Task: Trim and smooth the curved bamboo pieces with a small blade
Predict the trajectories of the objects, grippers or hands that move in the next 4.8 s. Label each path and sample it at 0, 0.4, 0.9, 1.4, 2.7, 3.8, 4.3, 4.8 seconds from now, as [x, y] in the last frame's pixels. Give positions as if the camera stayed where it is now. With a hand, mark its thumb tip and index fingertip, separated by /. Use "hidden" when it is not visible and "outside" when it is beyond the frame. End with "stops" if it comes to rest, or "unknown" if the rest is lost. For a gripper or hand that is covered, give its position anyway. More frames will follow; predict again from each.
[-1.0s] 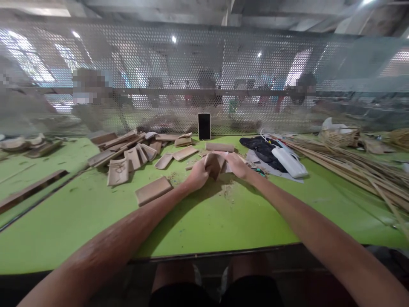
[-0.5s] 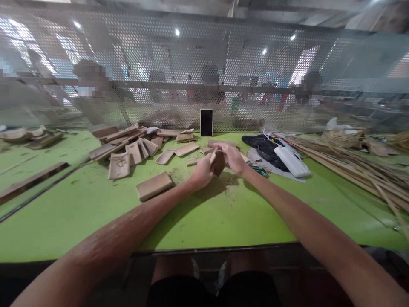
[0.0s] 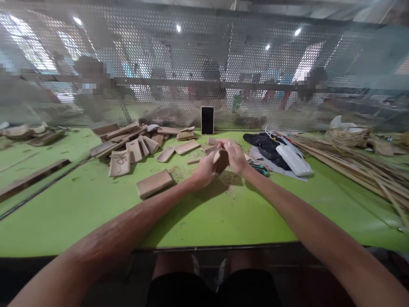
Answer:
right hand: [223, 143]/[212, 145] [225, 144]/[214, 143] [225, 144]/[215, 143] [224, 145]/[214, 146] [229, 144]/[219, 148] [245, 132]/[232, 131] [222, 147]/[213, 152] [231, 143]/[227, 151]

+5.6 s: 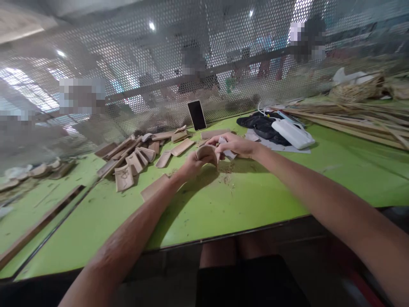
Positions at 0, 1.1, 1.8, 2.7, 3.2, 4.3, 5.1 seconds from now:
curved bamboo piece: [208, 155] [210, 155] [211, 165] [209, 156] [209, 157] [213, 155] [210, 157]
small pale grey sandpaper piece: [227, 149] [231, 146] [239, 156] [216, 146] [213, 146] [218, 146] [215, 148]
left hand: [214, 157]/[216, 155] [212, 156]/[215, 155] [214, 160]/[212, 164] [207, 153]/[210, 146] [205, 155]/[208, 147] [207, 154]/[211, 149] [205, 154]/[208, 151]
right hand: [214, 153]/[204, 148] [222, 148]/[212, 143] [225, 163]/[220, 156] [211, 147]/[214, 134] [212, 148]/[210, 139] [215, 148]/[215, 141] [215, 150]/[216, 145]

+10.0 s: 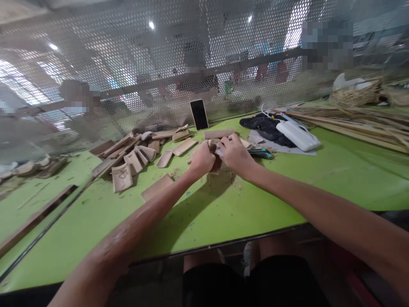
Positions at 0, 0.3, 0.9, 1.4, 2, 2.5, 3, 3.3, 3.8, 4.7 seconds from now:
small pale grey sandpaper piece: [219, 151] [220, 148] [217, 150] [219, 148] [221, 146] [231, 134] [223, 144] [221, 146] [220, 148] [218, 149]
right hand: [220, 149]/[221, 147] [220, 150]/[221, 146] [217, 151]/[218, 148] [220, 148]/[219, 147] [221, 147]/[221, 148] [226, 136]/[223, 139] [219, 147]/[220, 148] [220, 147]/[220, 148] [220, 147]/[219, 148] [217, 146]/[213, 145]

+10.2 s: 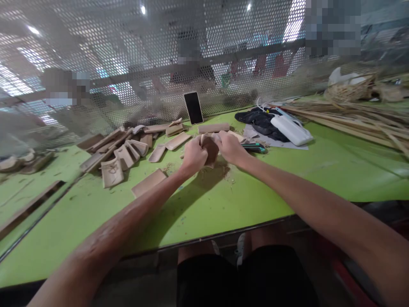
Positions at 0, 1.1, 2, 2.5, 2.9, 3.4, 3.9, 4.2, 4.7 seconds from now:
small pale grey sandpaper piece: [217, 138] [218, 139] [219, 134] [220, 135] [220, 140] [220, 137] [242, 126] hidden hidden
left hand: [204, 148]/[208, 147] [209, 147]/[210, 147] [211, 147]/[215, 141] [212, 147]/[216, 141] [210, 149]/[216, 142] [209, 150]/[215, 144] [209, 146]/[211, 142] [212, 147]/[213, 143] [214, 147]/[217, 141]
right hand: [214, 136]/[215, 144] [213, 133]/[206, 123] [218, 132]/[214, 134] [218, 130]/[217, 134] [217, 132]/[218, 134] [219, 132]/[219, 135] [245, 113]/[240, 120] [224, 124]/[218, 132] [215, 130]/[211, 137]

